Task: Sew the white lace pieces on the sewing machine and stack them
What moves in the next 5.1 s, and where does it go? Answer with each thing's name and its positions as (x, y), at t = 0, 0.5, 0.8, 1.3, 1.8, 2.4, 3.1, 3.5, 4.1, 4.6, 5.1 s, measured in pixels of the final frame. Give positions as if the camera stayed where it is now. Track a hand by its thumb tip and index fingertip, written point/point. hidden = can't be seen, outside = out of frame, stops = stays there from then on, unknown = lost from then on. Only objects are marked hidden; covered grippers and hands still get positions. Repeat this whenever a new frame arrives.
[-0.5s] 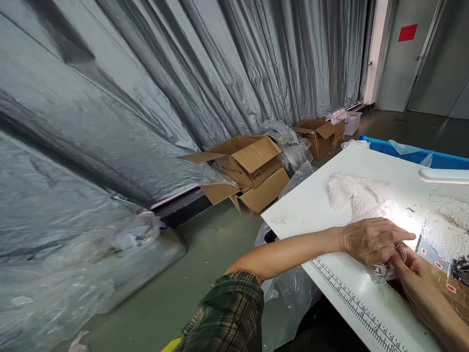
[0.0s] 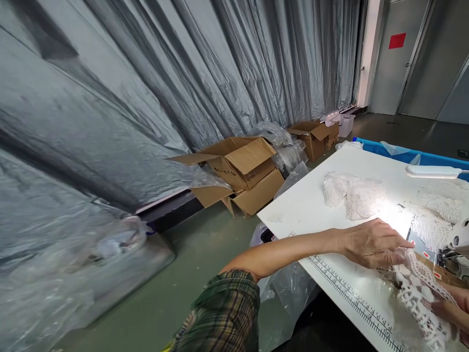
white lace piece: (419, 291) outside (443, 297) (456, 299) (419, 282) (414, 279) (414, 281) (412, 278) (409, 276) (414, 283) (417, 288)
left hand: (406, 266)/(415, 254) (418, 345)/(465, 351) (408, 266)/(419, 254) (427, 303)/(429, 279) (415, 273)/(418, 252) (409, 270)/(410, 246) (414, 277)/(411, 248) (413, 276)/(410, 247) (402, 253)/(405, 244) (418, 260)/(418, 256) (428, 282)/(425, 264)

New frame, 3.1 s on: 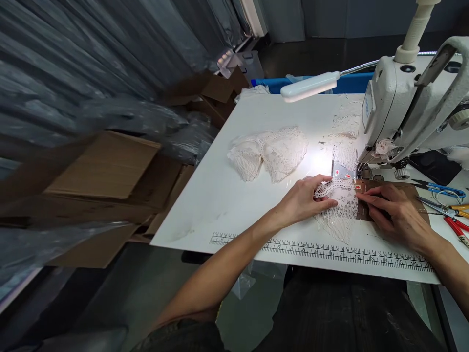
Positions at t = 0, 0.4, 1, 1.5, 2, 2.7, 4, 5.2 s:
white lace piece: (340, 205) (339, 204) (336, 204) (340, 208) (344, 208) (345, 199) (348, 197) (346, 183)
left hand: (338, 203)/(334, 180) (337, 203)/(333, 179) (324, 190)/(328, 178) (336, 188)/(338, 184) (350, 199)/(348, 185) (350, 189)/(352, 176) (351, 194)/(349, 189) (348, 161)/(347, 157)
right hand: (370, 206)/(353, 196) (366, 214)/(350, 207) (368, 214)/(350, 207) (366, 212)/(350, 206) (366, 211)/(350, 203) (366, 200)/(353, 191) (366, 199)/(354, 191) (368, 197)/(355, 185)

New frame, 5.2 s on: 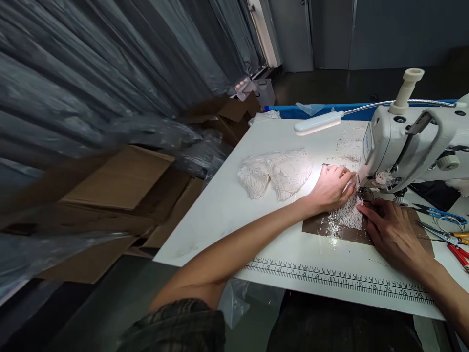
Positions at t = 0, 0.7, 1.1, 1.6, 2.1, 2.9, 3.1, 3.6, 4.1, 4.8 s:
white lace piece: (350, 204) (354, 204) (352, 203) (353, 201) (350, 201) (351, 199) (351, 200) (352, 198) (351, 198) (350, 188)
left hand: (351, 183)/(351, 179) (358, 225)/(352, 219) (357, 210)/(350, 216) (356, 220)/(348, 218) (361, 220)/(354, 211) (356, 218)/(356, 222) (358, 219)/(357, 222) (355, 219)/(352, 224) (353, 236)/(351, 228) (352, 228)/(350, 221)
right hand: (371, 219)/(358, 207) (379, 216)/(368, 207) (356, 230)/(359, 222) (364, 221)/(362, 221) (360, 217)/(360, 220) (368, 232)/(352, 226) (370, 232)/(354, 227) (372, 215)/(360, 205) (371, 220)/(358, 209) (368, 216)/(357, 206)

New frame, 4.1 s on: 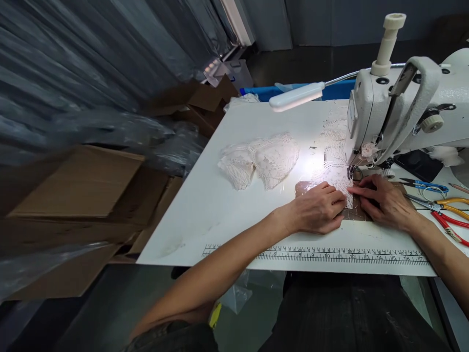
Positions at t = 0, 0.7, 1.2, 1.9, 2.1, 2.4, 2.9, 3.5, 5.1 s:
white lace piece: (340, 179) (338, 169) (336, 164) (333, 160) (332, 159) (333, 159) (333, 157) (333, 162) (335, 158)
left hand: (344, 215)/(341, 208) (341, 208)/(340, 202) (340, 203)/(343, 195) (343, 199)/(345, 185) (344, 199)/(344, 183) (345, 199)/(346, 181) (344, 199)/(346, 176) (344, 151)/(343, 152) (249, 156)/(258, 153)
right hand: (360, 198)/(347, 190) (357, 195)/(347, 187) (358, 193)/(346, 184) (359, 192)/(348, 183) (362, 190)/(353, 182) (371, 176)/(365, 185) (367, 182)/(360, 176) (364, 190)/(359, 184) unknown

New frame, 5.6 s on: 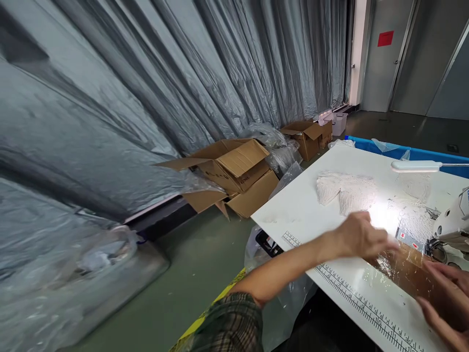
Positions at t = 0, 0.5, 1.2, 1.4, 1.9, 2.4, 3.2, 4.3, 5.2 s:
white lace piece: (383, 251) (429, 348) (445, 285) (442, 284) (408, 271) (400, 264) (402, 266) (401, 264) (407, 271)
left hand: (398, 248)/(374, 246) (398, 294)/(411, 298) (407, 270)/(413, 269) (411, 282)/(405, 268) (405, 264)/(399, 240) (397, 252)/(392, 233) (397, 250)/(392, 232) (395, 251)/(392, 233) (413, 270)/(415, 266)

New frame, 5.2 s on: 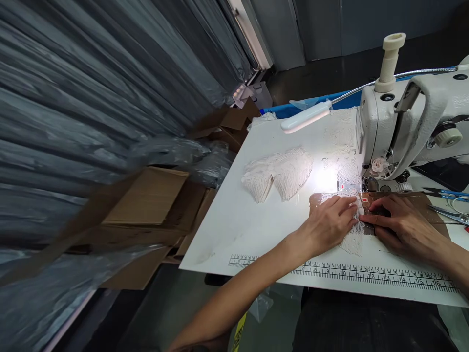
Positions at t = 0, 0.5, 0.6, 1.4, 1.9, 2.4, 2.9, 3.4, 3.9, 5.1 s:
white lace piece: (350, 221) (351, 221) (351, 221) (351, 223) (353, 213) (354, 209) (355, 212) (356, 209) (359, 200) (356, 193)
left hand: (355, 217)/(357, 210) (357, 216)/(357, 205) (357, 216)/(356, 206) (356, 211)/(352, 200) (359, 203)/(357, 188) (360, 202)/(358, 191) (360, 200)/(357, 197) (358, 203)/(358, 196) (360, 195)/(358, 183) (360, 203)/(354, 205)
right hand: (374, 223)/(357, 220) (373, 223)/(358, 221) (374, 224)/(357, 221) (373, 223)/(358, 218) (374, 214)/(360, 208) (376, 213)/(357, 205) (376, 212)/(360, 206) (373, 208)/(363, 199) (373, 206)/(361, 196) (368, 213)/(366, 212)

